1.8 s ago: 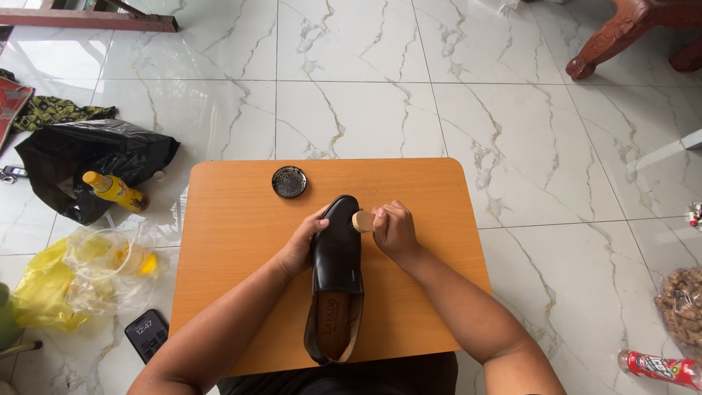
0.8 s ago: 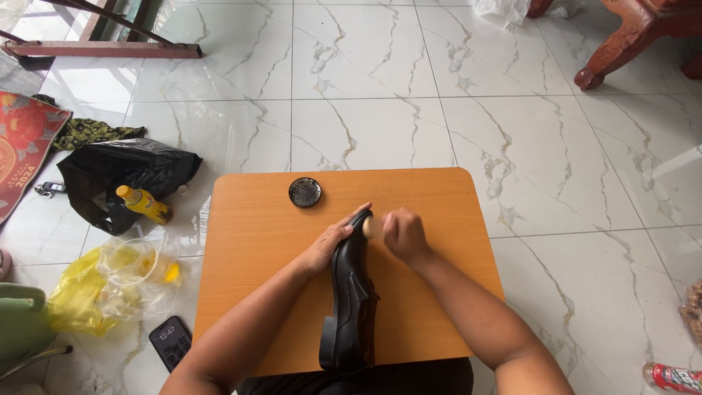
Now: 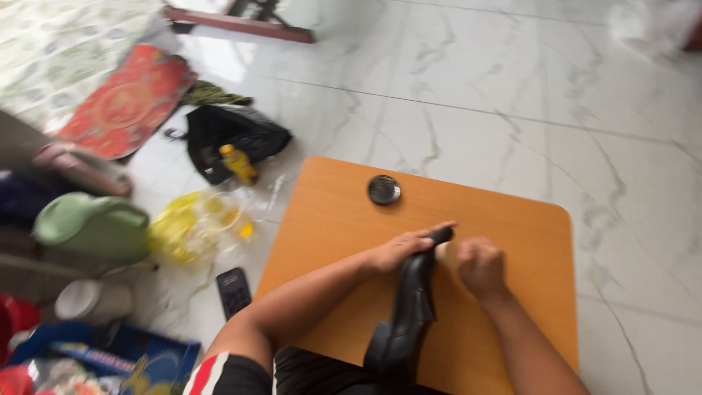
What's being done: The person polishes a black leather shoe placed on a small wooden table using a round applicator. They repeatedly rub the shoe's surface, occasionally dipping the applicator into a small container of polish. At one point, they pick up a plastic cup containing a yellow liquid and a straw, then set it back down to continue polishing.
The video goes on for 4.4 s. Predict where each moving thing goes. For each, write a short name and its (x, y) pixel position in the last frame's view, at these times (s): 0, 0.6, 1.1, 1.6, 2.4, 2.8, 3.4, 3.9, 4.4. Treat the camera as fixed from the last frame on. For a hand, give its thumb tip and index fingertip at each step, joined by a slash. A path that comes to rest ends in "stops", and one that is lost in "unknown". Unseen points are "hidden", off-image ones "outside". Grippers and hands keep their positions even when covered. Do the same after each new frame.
black leather shoe: (409, 309) (401, 302) (402, 303) (396, 304) (402, 309) (402, 307) (411, 310) (411, 313) (398, 315)
round wooden polish applicator brush: (445, 253) (427, 294) (438, 289) (437, 264) (432, 278) (433, 292) (445, 262) (445, 272) (430, 295)
left hand: (432, 240)/(454, 223) (422, 240)/(450, 229) (425, 244)/(453, 233) (418, 237)/(445, 227) (421, 241)/(444, 228) (423, 238)/(444, 226) (430, 258)/(449, 233) (423, 258)/(447, 230) (419, 260)/(448, 238)
right hand: (469, 242)/(463, 259) (442, 272)/(445, 281) (449, 271)/(448, 278) (452, 258)/(449, 267) (444, 270)/(443, 281) (443, 274)/(444, 291) (459, 257)/(457, 276) (457, 263)/(456, 274) (444, 275)/(445, 287)

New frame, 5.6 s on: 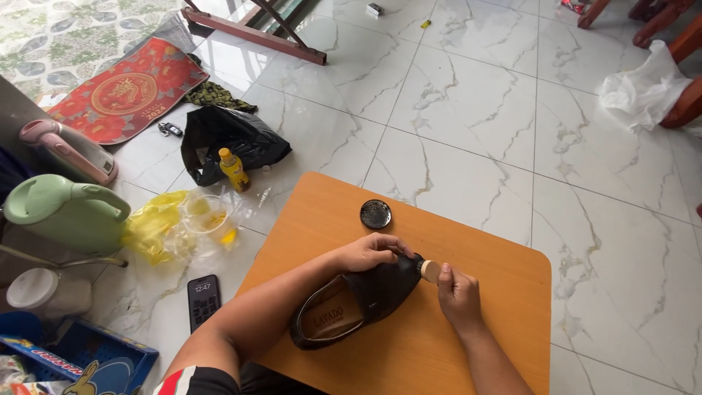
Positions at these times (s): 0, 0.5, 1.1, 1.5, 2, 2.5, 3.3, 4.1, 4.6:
black leather shoe: (358, 300) (367, 310) (374, 304) (367, 302) (369, 306) (370, 308) (373, 293) (377, 307) (380, 310)
round wooden polish applicator brush: (431, 271) (425, 262) (422, 263) (420, 270) (407, 290) (383, 354) (371, 366) (387, 334) (407, 322)
left hand: (393, 259)/(412, 254) (410, 245)/(410, 253) (415, 236)/(406, 243) (414, 239)/(403, 240) (411, 240)/(400, 242) (408, 242)/(399, 242) (405, 237)/(397, 235) (411, 242)/(400, 241) (407, 255)/(408, 250)
right hand: (447, 266)/(442, 288) (443, 257)/(436, 284) (439, 260)/(436, 287) (435, 266)/(430, 285) (422, 282)/(424, 301) (393, 331)/(407, 337) (380, 337)/(397, 343) (396, 321)/(407, 327) (418, 304)/(429, 312)

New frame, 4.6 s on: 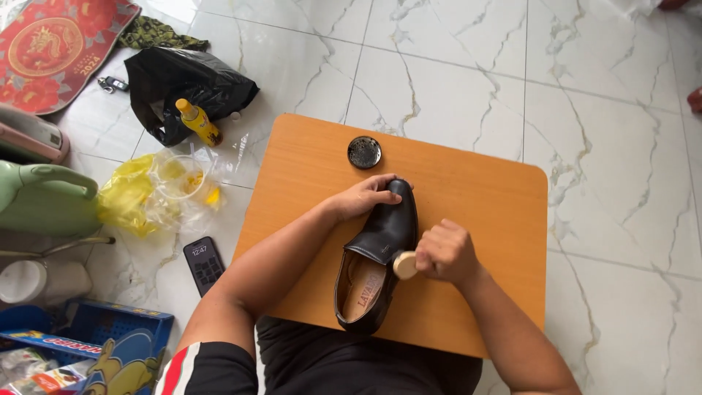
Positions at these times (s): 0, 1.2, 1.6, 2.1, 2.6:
black leather shoe: (376, 255) (394, 231) (404, 238) (399, 247) (404, 243)
round wooden polish applicator brush: (406, 264) (368, 257) (382, 314) (452, 240) (448, 225)
left hand: (402, 196)/(402, 191) (410, 181)/(420, 174) (407, 175)/(419, 170) (405, 175)/(422, 166) (402, 170)/(417, 159)
right hand: (417, 247)/(427, 252) (380, 246)/(393, 251) (390, 301)/(407, 310) (463, 235)/(470, 250) (458, 192)/(459, 162)

